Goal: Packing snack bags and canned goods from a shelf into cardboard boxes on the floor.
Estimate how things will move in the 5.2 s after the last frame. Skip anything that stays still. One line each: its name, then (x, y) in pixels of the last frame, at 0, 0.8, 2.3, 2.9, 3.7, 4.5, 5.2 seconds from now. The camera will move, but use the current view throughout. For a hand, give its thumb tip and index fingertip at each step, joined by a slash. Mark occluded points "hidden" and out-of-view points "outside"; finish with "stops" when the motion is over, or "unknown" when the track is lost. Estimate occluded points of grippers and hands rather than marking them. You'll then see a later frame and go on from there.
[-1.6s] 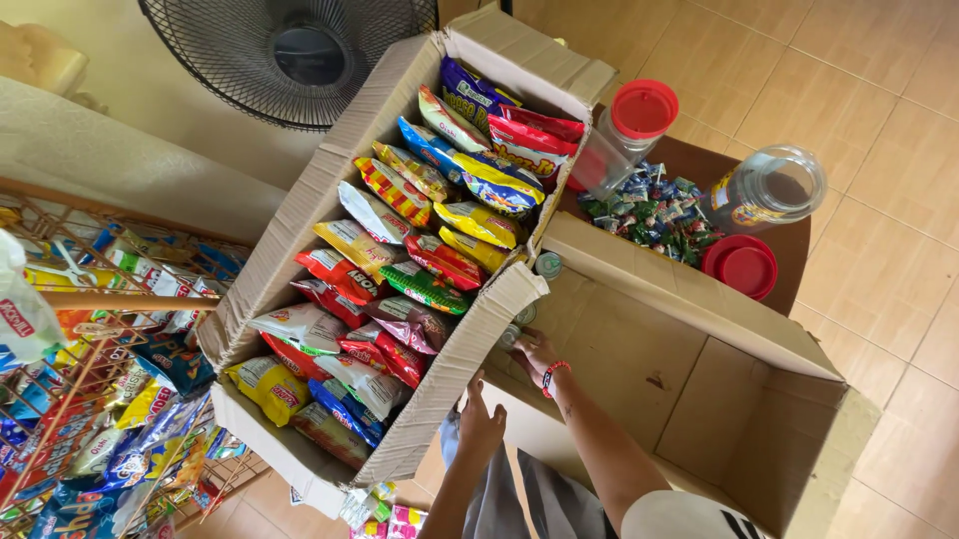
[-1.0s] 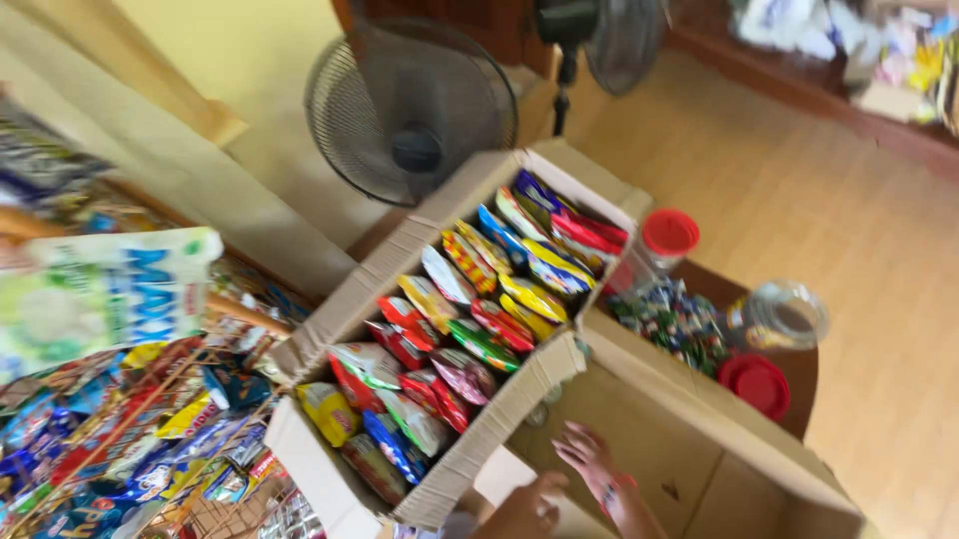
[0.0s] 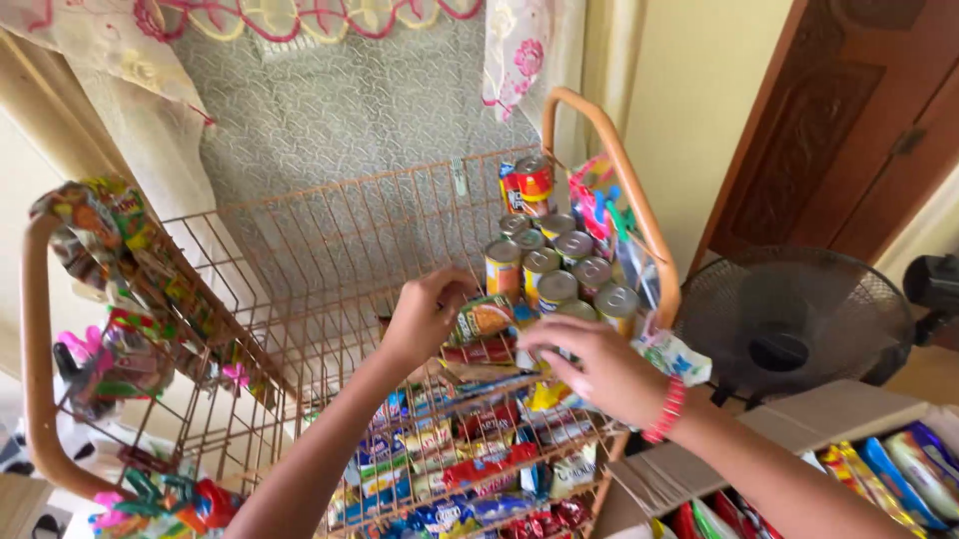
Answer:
green and white can with gold lid: (575, 316) (447, 284) (469, 323) outside outside outside outside
red and yellow can: (533, 183) (533, 183) (587, 319) outside outside outside outside
left hand: (461, 296)/(471, 286) (449, 294)/(416, 244) (485, 347)/(471, 286) outside outside outside outside
right hand: (543, 360)/(524, 345) (440, 319)/(439, 269) (565, 341)/(588, 274) outside outside outside outside

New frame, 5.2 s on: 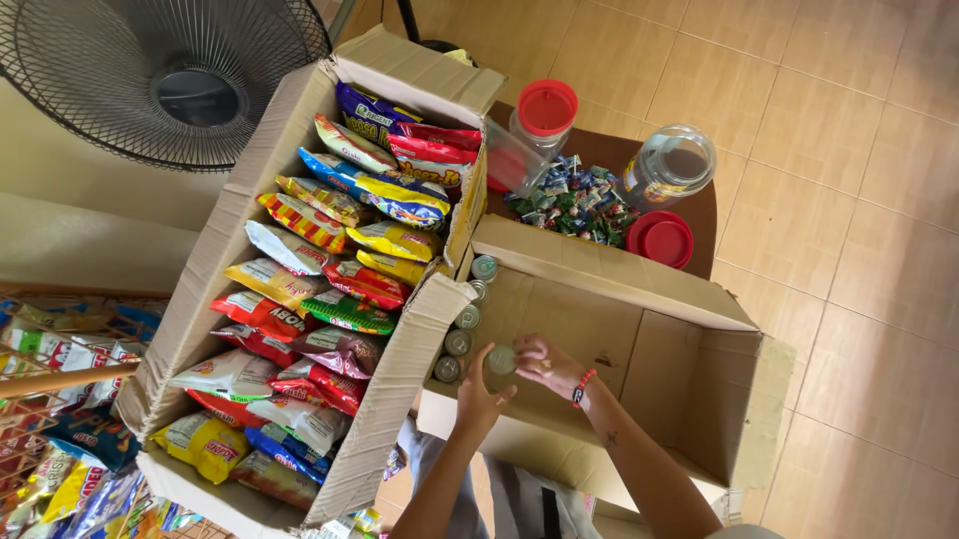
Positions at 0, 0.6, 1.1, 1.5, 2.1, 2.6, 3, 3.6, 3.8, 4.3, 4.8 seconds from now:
green and white can with gold lid: (501, 362) (526, 277) stops
left hand: (514, 387)/(491, 345) (494, 389)/(482, 360) (493, 391)/(488, 359) (488, 444)/(496, 417) outside outside outside outside outside unknown
right hand: (526, 364)/(519, 342) (535, 285)/(541, 282) (532, 298)/(537, 280) (535, 333)/(525, 324) outside outside outside outside outside unknown

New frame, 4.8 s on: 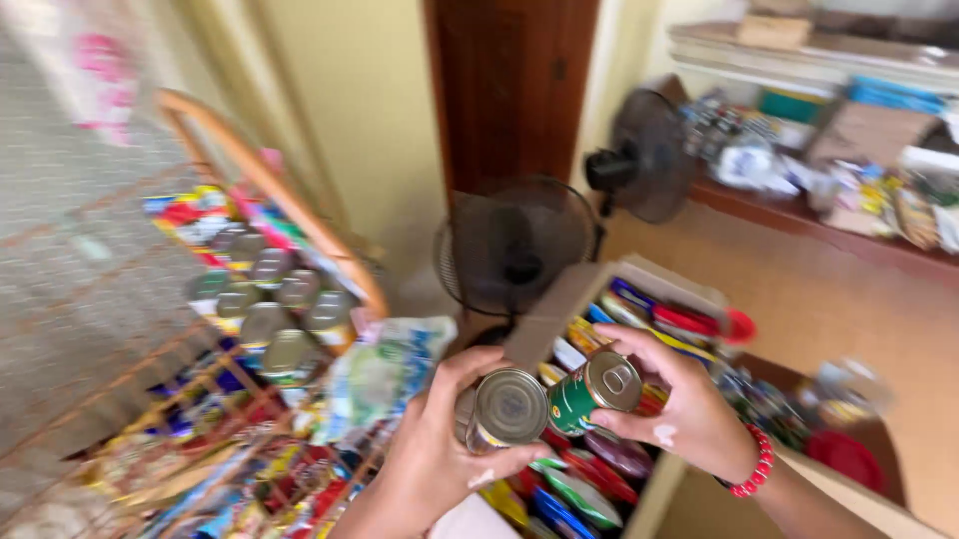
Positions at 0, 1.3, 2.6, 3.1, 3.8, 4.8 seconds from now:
orange and yellow can: (506, 410) (758, 490) (699, 467) (689, 475) hidden hidden
dark green can: (593, 392) (716, 462) (699, 453) (699, 453) hidden hidden
left hand: (545, 458)/(495, 357) (768, 505)/(733, 483) (735, 512)/(716, 481) (737, 512)/(723, 480) (750, 420)/(761, 403) (84, 365)/(89, 344)
right hand: (599, 423)/(600, 334) (709, 456)/(723, 451) (711, 467)/(705, 472) (703, 479)/(706, 479) (760, 370)/(743, 365) (194, 302)/(176, 282)

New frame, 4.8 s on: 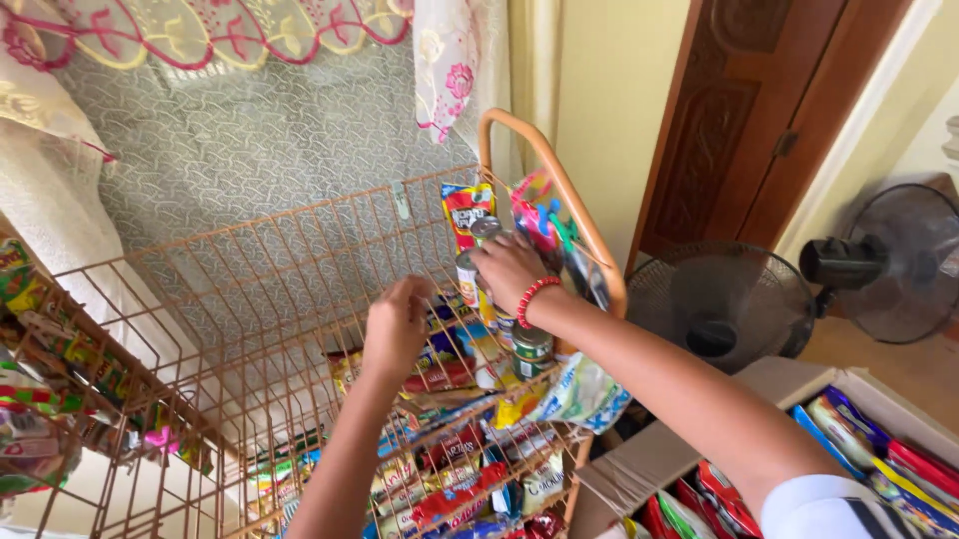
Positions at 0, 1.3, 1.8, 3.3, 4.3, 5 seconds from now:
white can with red lettering: (470, 277) (441, 305) (439, 303) outside outside outside
bright green can with orange picture: (485, 229) (475, 234) (450, 248) outside outside outside
left hand: (419, 302)/(426, 287) (455, 329)/(408, 259) (453, 329)/(401, 261) outside outside outside
right hand: (485, 278)/(478, 259) (478, 251)/(470, 232) (451, 259)/(465, 245) outside outside outside

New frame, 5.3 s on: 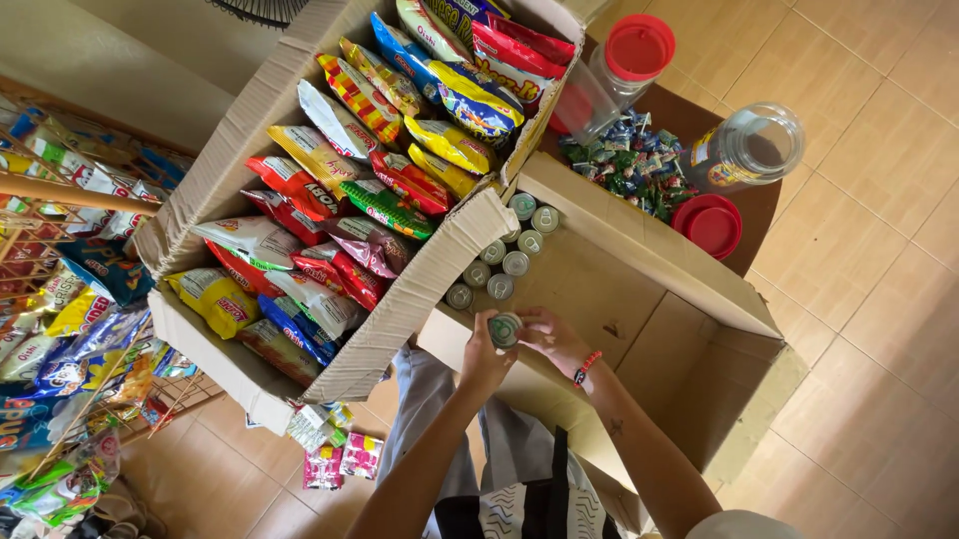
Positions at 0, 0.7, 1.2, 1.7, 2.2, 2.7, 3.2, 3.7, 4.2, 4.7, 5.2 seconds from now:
left hand: (517, 347)/(492, 312) (482, 361)/(464, 327) (484, 368)/(482, 337) (318, 456)/(353, 412) outside outside outside unknown
right hand: (519, 332)/(517, 313) (495, 318)/(501, 308) (524, 315)/(520, 307) (386, 363)/(369, 325) outside outside outside unknown

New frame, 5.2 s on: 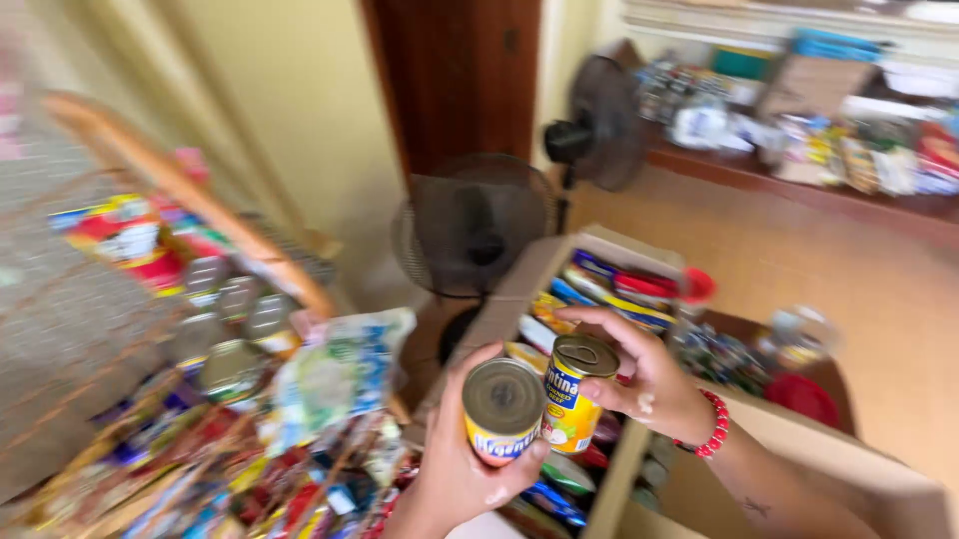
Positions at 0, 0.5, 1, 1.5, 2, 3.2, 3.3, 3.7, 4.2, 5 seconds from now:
yellow Argentina can: (502, 409) (762, 428) (737, 425) (709, 432) (688, 432) (691, 410) (687, 412) (682, 414) (672, 406) (672, 406)
yellow Argentina can with pull tab: (577, 392) (803, 441) (775, 441) (717, 408) (684, 391) (708, 373) stops
left hand: (542, 442)/(492, 348) (781, 428)/(756, 390) (755, 435)/(722, 406) (721, 438)/(689, 418) (700, 438)/(671, 422) (700, 452)/(673, 414) (700, 452)/(674, 414) (690, 453)/(667, 414) (689, 450)/(669, 412) (705, 425)/(695, 391)
right hand: (582, 385)/(561, 318) (805, 434)/(802, 402) (770, 438)/(784, 423) (711, 414)/(724, 401) (677, 398)/(691, 382) (692, 409)/(695, 412) (692, 411)/(694, 412) (689, 426)/(692, 410) (694, 438)/(680, 407) (733, 420)/(713, 397)

